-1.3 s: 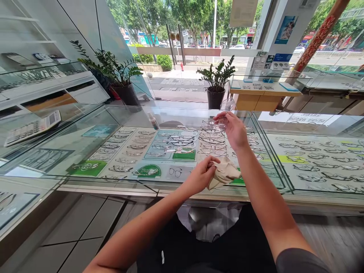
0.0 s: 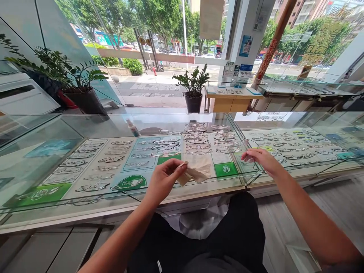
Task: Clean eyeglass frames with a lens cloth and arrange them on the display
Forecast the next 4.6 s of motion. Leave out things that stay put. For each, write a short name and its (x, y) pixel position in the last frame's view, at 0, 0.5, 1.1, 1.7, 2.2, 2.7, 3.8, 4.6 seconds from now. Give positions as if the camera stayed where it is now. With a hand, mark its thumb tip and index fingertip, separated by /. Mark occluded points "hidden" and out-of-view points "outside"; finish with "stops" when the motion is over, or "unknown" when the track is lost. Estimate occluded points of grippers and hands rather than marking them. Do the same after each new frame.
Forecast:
cream lens cloth: (195, 171) (195, 172) (194, 165) (190, 176) (189, 177) (193, 183) (188, 199) (193, 199)
left hand: (188, 165)/(185, 169) (189, 165)/(185, 169) (191, 155)/(185, 158) (184, 157)/(178, 160) (176, 161)/(169, 160) (178, 170)/(176, 171) (195, 182)/(193, 182) (194, 179)/(191, 182)
right hand: (246, 152)/(242, 158) (245, 157)/(244, 162) (244, 144)/(248, 148) (206, 171)/(208, 172) (215, 171)/(218, 173) (220, 171)/(222, 173) (198, 181)/(197, 185) (196, 177)/(197, 182)

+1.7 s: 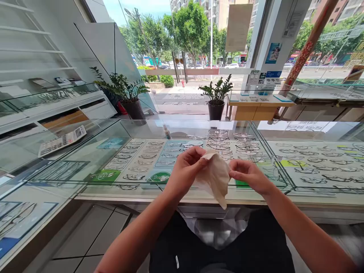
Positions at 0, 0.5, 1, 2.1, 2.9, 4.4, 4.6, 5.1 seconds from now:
cream lens cloth: (215, 176) (214, 177) (217, 182) (213, 195) (217, 196) (209, 186) stops
left hand: (212, 157)/(205, 160) (204, 161)/(198, 160) (204, 169)/(203, 170) (220, 182)/(217, 182) (218, 179)/(215, 181) (200, 170)/(194, 170) (198, 169)/(193, 169) (197, 168)/(192, 168)
right hand: (229, 174)/(231, 176) (239, 175)/(241, 178) (243, 175)/(245, 179) (222, 182)/(221, 184) (220, 178)/(221, 183) (227, 188)/(235, 193) (229, 187)/(236, 191) (233, 185)/(238, 188)

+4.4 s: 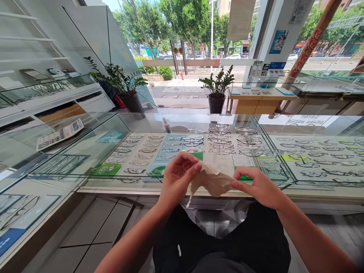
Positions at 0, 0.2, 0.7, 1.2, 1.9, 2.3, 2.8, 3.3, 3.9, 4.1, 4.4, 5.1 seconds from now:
cream lens cloth: (212, 180) (211, 180) (213, 180) (224, 169) (221, 169) (214, 168) (215, 160) (217, 166) stops
left hand: (202, 164)/(196, 165) (199, 164)/(195, 164) (199, 163)/(194, 163) (200, 150)/(194, 150) (195, 154)/(187, 154) (200, 139)/(193, 137) (200, 145)/(197, 142) (200, 173)/(204, 172) (198, 176)/(201, 180) stops
right hand: (230, 182)/(237, 187) (232, 181)/(238, 185) (235, 180)/(240, 183) (242, 157)/(244, 162) (248, 160)/(248, 161) (229, 142)/(232, 144) (228, 144)/(228, 146) (236, 172)/(231, 173) (236, 177)/(230, 176) stops

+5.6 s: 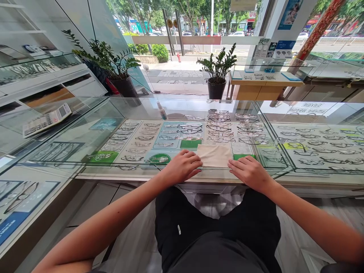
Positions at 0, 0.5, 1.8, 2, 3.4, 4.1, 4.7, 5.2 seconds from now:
cream lens cloth: (214, 155) (215, 157) (217, 157) (216, 158) (217, 161) (230, 176) stops
left hand: (201, 170)/(202, 166) (200, 170)/(202, 169) (204, 150)/(206, 148) (212, 166)/(215, 154) (218, 170)/(223, 160) (232, 164)/(224, 174) (231, 164)/(226, 171) (233, 169)/(225, 171)
right hand: (231, 170)/(227, 166) (234, 170)/(229, 170) (231, 145)/(228, 145) (215, 165)/(215, 154) (233, 170)/(226, 166) (234, 154)/(232, 158) (231, 165)/(233, 169) (234, 170)/(236, 173)

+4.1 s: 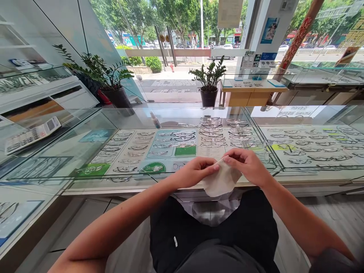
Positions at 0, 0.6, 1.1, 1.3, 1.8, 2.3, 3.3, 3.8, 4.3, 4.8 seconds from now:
thin wire-frame eyeglasses: hidden hidden hidden hidden hidden (265, 153) (291, 155) (247, 161) (229, 162) (223, 166)
cream lens cloth: (221, 179) (221, 179) (221, 180) (223, 181) (229, 189) (214, 180) (210, 166) (213, 163) (212, 162) (208, 156)
left hand: (222, 167)/(216, 177) (221, 168)/(218, 175) (223, 172)/(217, 175) (222, 172)/(218, 176) (228, 182)/(224, 192) (212, 173)/(217, 175) (200, 161)/(206, 156) (203, 181)/(212, 148) (209, 178)/(213, 147) (210, 166)/(208, 143)
right hand: (223, 158)/(222, 162) (222, 169)/(224, 172) (225, 173)/(227, 175) (226, 173)/(229, 176) (230, 167)/(234, 171) (266, 147)/(271, 154) (294, 145)/(292, 147) (246, 155)/(245, 160) (231, 158)/(229, 163) (224, 166)/(225, 171)

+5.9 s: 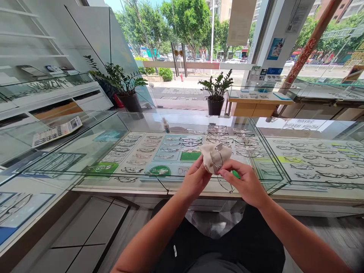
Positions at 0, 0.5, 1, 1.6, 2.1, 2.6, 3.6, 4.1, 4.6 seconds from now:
thin wire-frame eyeglasses: (221, 171) (220, 170) (220, 171) (221, 156) (217, 128) (213, 133) stops
cream lens cloth: (215, 157) (216, 159) (219, 155) (217, 147) (213, 121) (208, 128) (208, 126) stops
left hand: (213, 160)/(215, 151) (213, 160)/(217, 155) (215, 158)/(221, 151) (222, 153)/(221, 149) (215, 120)/(215, 122) (214, 125)/(212, 131) (211, 124)/(209, 129) (212, 127)/(211, 127) (208, 124)/(209, 128)
right hand: (221, 171)/(221, 176) (220, 171)/(221, 177) (218, 170)/(217, 175) (224, 157)/(218, 159) (218, 125)/(216, 128) (213, 133)/(211, 134) (210, 133)/(208, 134) (214, 130)/(213, 133) (214, 130)/(213, 134)

